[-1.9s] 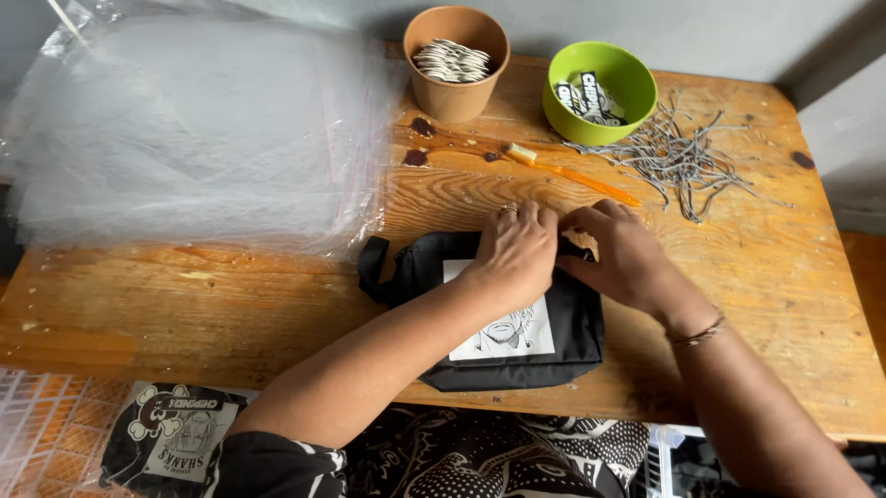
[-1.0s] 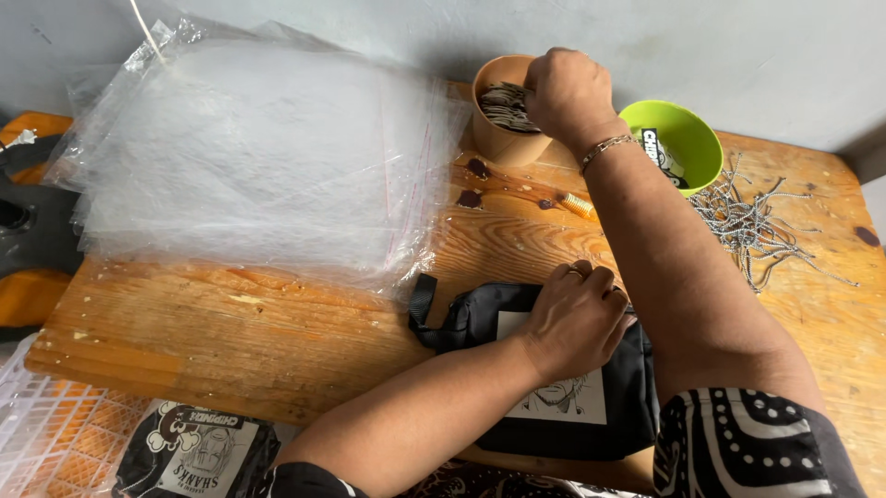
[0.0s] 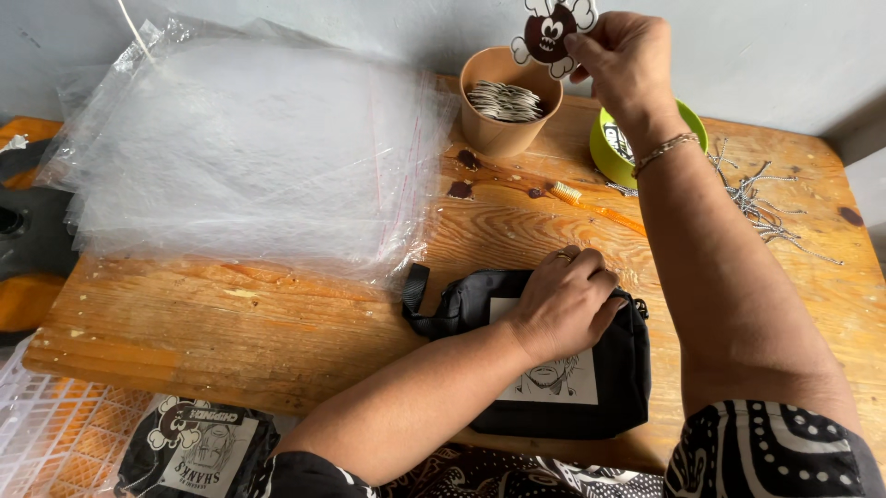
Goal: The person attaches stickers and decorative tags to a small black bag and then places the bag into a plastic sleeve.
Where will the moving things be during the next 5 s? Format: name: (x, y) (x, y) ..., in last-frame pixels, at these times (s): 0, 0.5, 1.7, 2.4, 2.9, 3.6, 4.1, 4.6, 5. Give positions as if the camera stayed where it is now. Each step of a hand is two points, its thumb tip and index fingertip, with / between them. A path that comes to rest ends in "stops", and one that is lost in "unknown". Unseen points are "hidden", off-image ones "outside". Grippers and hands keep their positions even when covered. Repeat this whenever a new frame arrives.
skull and crossbones tag: (552, 35) (564, 71) (598, 338) (604, 327) (611, 299) (628, 284) (649, 278) (659, 277) (632, 300)
small metal ball chain: hidden hidden hidden (697, 242) (660, 286) (649, 289) (641, 289) (646, 283) (659, 291)
left hand: (623, 302)/(603, 292) (601, 265)/(606, 265) (609, 311)/(618, 294) (610, 304)/(615, 287) (615, 277)/(619, 263) (620, 273)/(630, 266) (634, 275)/(650, 276) (639, 284)/(669, 271) (629, 295)/(669, 253)
right hand: (566, 38)/(577, 58) (586, 71)/(590, 91) (648, 202)/(643, 199) (710, 246)/(701, 241) (673, 299)/(673, 291) (645, 296)/(654, 298) (639, 294)/(651, 302) (642, 288)/(650, 291) (653, 293)/(659, 290)

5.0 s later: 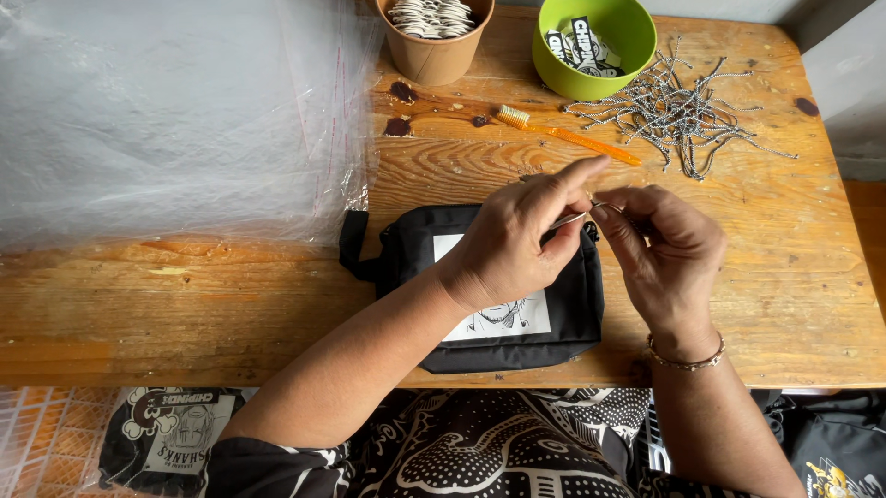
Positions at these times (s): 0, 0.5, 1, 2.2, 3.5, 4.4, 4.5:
black pouch with Shanks portrait patch: (494, 289) (494, 289) (495, 288) (501, 304) (504, 307) (505, 317) (506, 317)
skull and crossbones tag: (570, 219) (580, 279) (579, 289) (556, 327) (587, 326) (577, 336) (578, 338)
small metal ball chain: (602, 206) (602, 247) (611, 253) (563, 300) (617, 310) (626, 320) (627, 320)
left hand: (570, 215)/(602, 162) (594, 243)/(597, 245) (594, 247)/(586, 258) (561, 274)/(564, 278) (584, 282)/(575, 283) (595, 285)/(570, 290) (599, 288)/(572, 290)
right hand: (596, 210)/(602, 206) (600, 252)/(606, 242) (601, 263)/(611, 249) (584, 310)/(589, 306) (626, 306)/(615, 289) (596, 307)/(594, 298) (588, 308)/(586, 306)

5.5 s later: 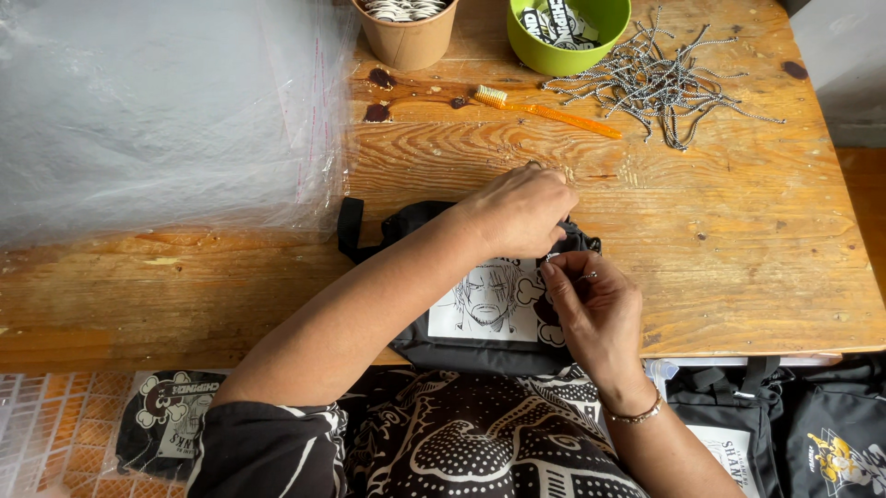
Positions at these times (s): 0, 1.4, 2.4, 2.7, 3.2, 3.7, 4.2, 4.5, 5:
black pouch with Shanks portrait patch: (487, 290) (485, 283) (483, 290) (483, 291) (486, 290) (494, 303) (495, 303) stops
skull and crossbones tag: (548, 303) (540, 283) (536, 287) (536, 288) (545, 280) (566, 280) (557, 269) (558, 275) (582, 264)
small metal ball chain: (579, 274) (569, 254) (569, 260) (574, 262) (584, 267) (604, 262) (588, 240) (578, 225) (564, 205)
left hand: (563, 227)/(560, 222) (565, 197)/(578, 208) (550, 222)/(543, 231) (544, 205)/(543, 218) (542, 206)/(535, 226) (546, 199)/(543, 204) (553, 199)/(557, 192) (554, 204)/(571, 199) (546, 201)/(551, 207)
right hand: (548, 264)/(548, 271) (544, 243)/(541, 259) (542, 252)/(541, 259) (541, 253)/(541, 260) (551, 254)/(550, 261) (570, 245)/(568, 251) (567, 215)/(566, 220) (562, 229)/(569, 233) (562, 217)/(566, 217)

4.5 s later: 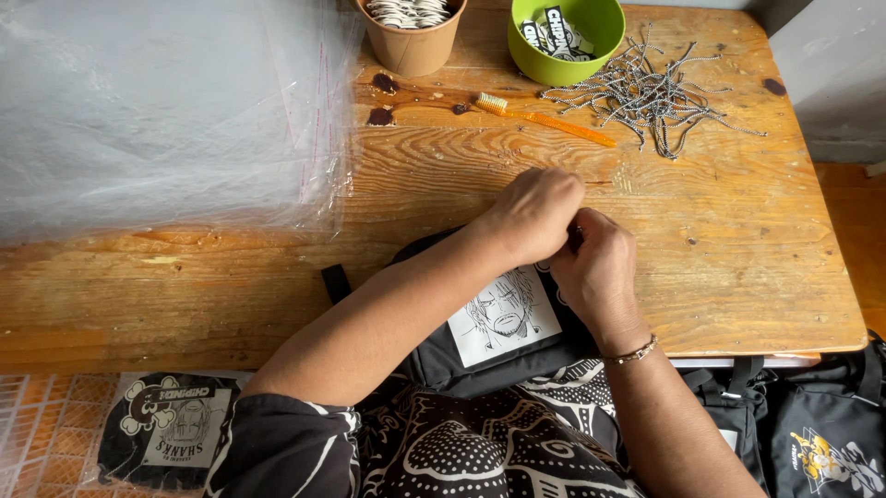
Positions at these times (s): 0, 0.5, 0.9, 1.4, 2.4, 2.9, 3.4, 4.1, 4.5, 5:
skull and crossbones tag: (556, 278) (580, 267) (585, 264) (588, 265) (583, 270) (580, 269) (591, 263) (593, 262) (589, 266) (585, 271)
small metal ball chain: (577, 229) (563, 210) (561, 206) (564, 210) (562, 215) (570, 212) (578, 208) (581, 211) (583, 213) (586, 226)
left hand: (554, 209)/(570, 204) (545, 205)/(550, 211) (549, 200)/(561, 199) (553, 210)/(568, 204) (548, 216)/(569, 210) (549, 211)/(563, 203) stops
right hand: (561, 233)/(567, 237) (560, 222)/(564, 221) (560, 224)/(564, 225) (561, 228)/(570, 229) (569, 222)/(571, 224) (569, 221)/(562, 224) (557, 228)/(559, 226) (559, 225)/(558, 222) (562, 229)/(563, 224) (563, 229)/(566, 225)

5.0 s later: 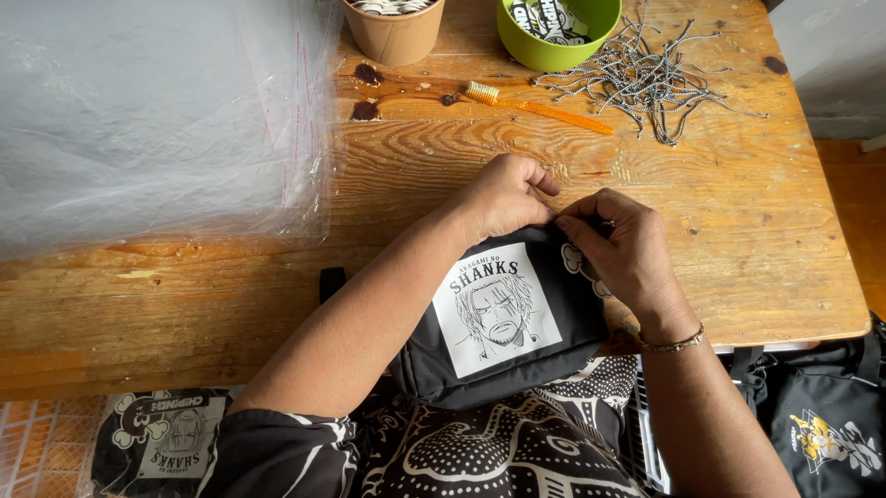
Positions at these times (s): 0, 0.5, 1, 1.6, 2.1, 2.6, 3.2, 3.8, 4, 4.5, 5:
skull and crossbones tag: (586, 268) (586, 256) (565, 251) (556, 261) (553, 254) (549, 252) (561, 232) (568, 247) stops
small metal ball chain: (587, 223) (592, 241) (578, 199) (555, 203) (560, 199) (549, 208) (550, 204) (552, 185) (557, 183) (556, 197) (562, 200)
left hand: (554, 219)/(558, 193) (535, 192)/(551, 180) (543, 185)/(556, 170) (551, 196)/(558, 179) (547, 192)/(562, 191) (542, 198)/(557, 199) (553, 202)/(552, 200) (541, 189)/(539, 201) (541, 194)/(536, 207) (546, 193)/(537, 203) (545, 205)/(542, 210)
right hand: (562, 224)/(566, 221) (582, 248)/(574, 236) (567, 199)/(551, 219) (548, 215)/(540, 214) (554, 211)/(551, 211) (554, 217)/(541, 220) (554, 213)/(569, 217) (544, 205)/(561, 211) (544, 201)/(585, 193) (537, 214)/(545, 212) (558, 212)/(563, 214)

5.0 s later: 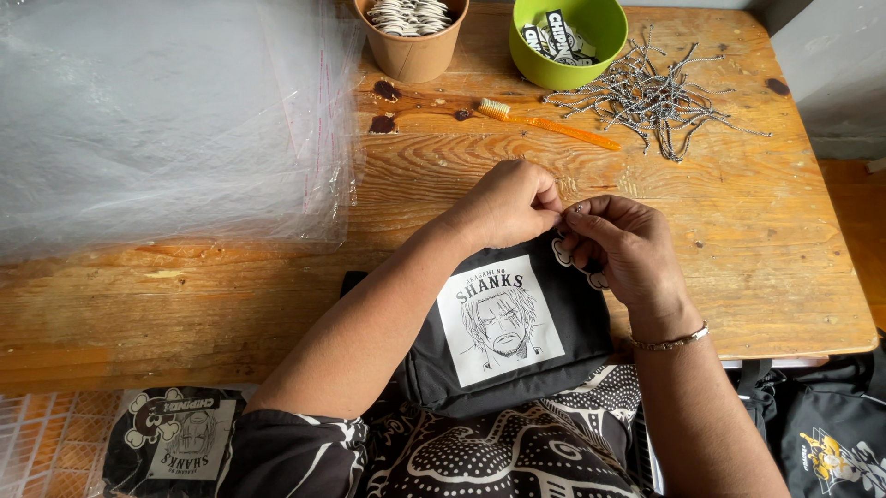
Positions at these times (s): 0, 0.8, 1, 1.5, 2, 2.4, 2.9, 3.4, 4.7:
black pouch with Shanks portrait patch: (500, 324) (500, 325) (499, 325) (501, 325) (500, 325) (498, 320) (498, 311) (494, 303) (503, 261)
skull and crossbones tag: (580, 257) (573, 249) (565, 243) (560, 244) (580, 239) (577, 240) (563, 272) (552, 269) (587, 254)
small metal ball chain: (570, 210) (565, 217) (565, 217) (564, 217) (563, 217) (559, 222) (555, 228) hidden hidden
left hand: (554, 215)/(551, 219) (550, 223)/(569, 212) (552, 212)/(569, 211) (561, 214)/(561, 218) (553, 217)/(557, 217) (529, 266)/(530, 222) (504, 239)/(497, 223) (509, 258)/(493, 222) (542, 256)/(495, 181)
right hand: (566, 221)/(572, 223) (565, 224)/(575, 216) (569, 217)/(563, 214) (570, 218)/(563, 219) (588, 244)/(600, 224) (583, 244)/(592, 212) (590, 238)/(608, 261) (579, 259)/(596, 227) (508, 215)/(508, 195)

